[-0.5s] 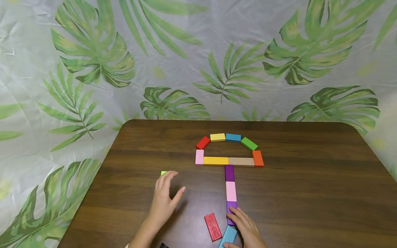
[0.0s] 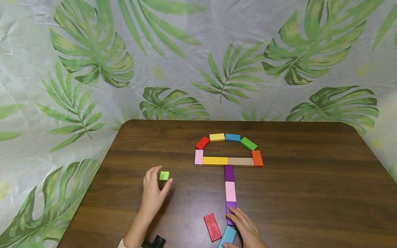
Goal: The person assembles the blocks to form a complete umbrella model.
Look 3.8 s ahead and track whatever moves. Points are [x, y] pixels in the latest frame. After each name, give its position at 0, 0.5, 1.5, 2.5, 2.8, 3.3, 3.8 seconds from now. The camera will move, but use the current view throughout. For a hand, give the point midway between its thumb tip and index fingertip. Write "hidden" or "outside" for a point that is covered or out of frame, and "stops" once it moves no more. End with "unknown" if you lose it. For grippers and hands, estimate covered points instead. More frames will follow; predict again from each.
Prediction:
small lime green square block: [164, 176] [164, 176] [171, 172] [202, 193] [207, 200] [209, 205] hidden
left hand: [170, 173] [168, 174] [174, 172] [206, 191] [210, 197] [212, 202] unknown

